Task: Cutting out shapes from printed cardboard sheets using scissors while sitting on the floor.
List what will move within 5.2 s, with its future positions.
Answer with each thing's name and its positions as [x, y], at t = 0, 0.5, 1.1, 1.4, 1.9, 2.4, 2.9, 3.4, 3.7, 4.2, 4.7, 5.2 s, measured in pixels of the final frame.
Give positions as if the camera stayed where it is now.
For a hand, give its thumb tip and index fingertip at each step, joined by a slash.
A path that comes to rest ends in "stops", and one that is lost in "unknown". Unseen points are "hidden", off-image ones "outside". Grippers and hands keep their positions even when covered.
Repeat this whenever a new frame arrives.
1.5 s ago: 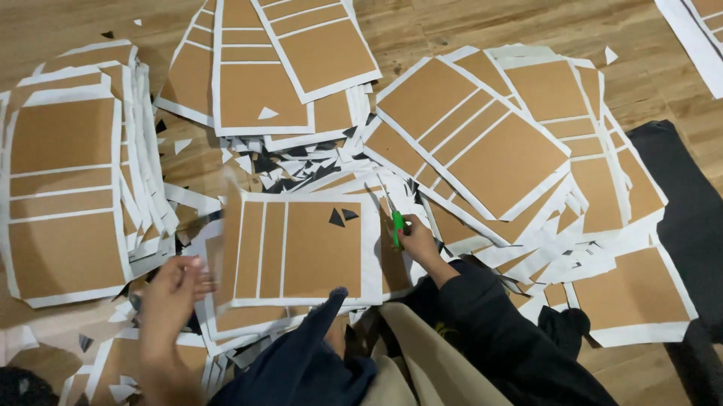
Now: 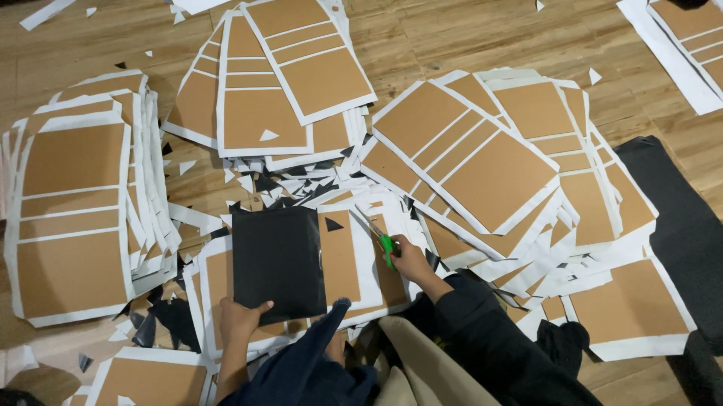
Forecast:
green-handled scissors: [383, 240] [383, 241] [374, 256] [385, 245] [392, 243] [368, 261] [399, 249] [397, 255] [393, 257] [394, 258] [386, 258] [384, 258]
black-backed cardboard sheet with brown panels: [291, 263] [299, 266] [310, 247] [326, 251] [329, 245] [304, 268] [292, 269] [298, 276] [301, 277] [300, 277] [307, 280] [311, 279]
left hand: [272, 301]/[233, 300] [275, 300]/[259, 286] [319, 306]/[320, 299] [315, 299]/[315, 285] [289, 295]/[281, 279] [265, 281]/[253, 273] [235, 274]/[231, 267] [242, 274]/[241, 275] [244, 273]/[244, 273] [246, 274]/[246, 274] [255, 276]/[252, 268] [256, 278]/[253, 268]
right hand: [389, 255]/[390, 240] [387, 257]/[391, 240] [355, 265]/[367, 262] [374, 269]/[380, 254] [376, 254]/[384, 251] [359, 288]/[360, 260] [391, 272]/[389, 244] [397, 280]/[387, 257] [393, 282]/[384, 258] [396, 284]/[389, 264] [381, 281]/[375, 256] [374, 276]/[376, 263]

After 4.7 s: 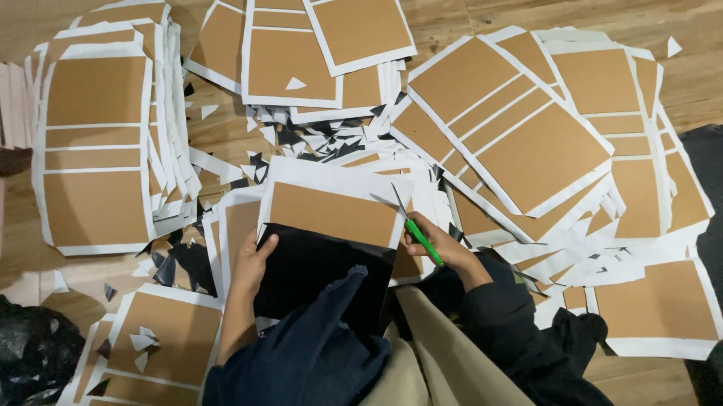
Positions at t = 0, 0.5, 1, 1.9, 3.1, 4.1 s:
green-handled scissors: [411, 227] [409, 227] [426, 211] [426, 236] [402, 222] [405, 227]
black-backed cardboard sheet with brown panels: [328, 240] [331, 239] [322, 238] [308, 232] [324, 245] [338, 260]
left hand: [276, 231]/[273, 222] [276, 233]/[274, 221] [276, 227]/[273, 217] [271, 217]/[270, 201] [292, 229]/[293, 215] [312, 239]/[315, 224]
right hand: [404, 250]/[399, 224] [396, 244]/[399, 231] [413, 231]/[414, 217] [426, 267]/[422, 247] [395, 245]/[391, 221] [384, 257]/[382, 220]

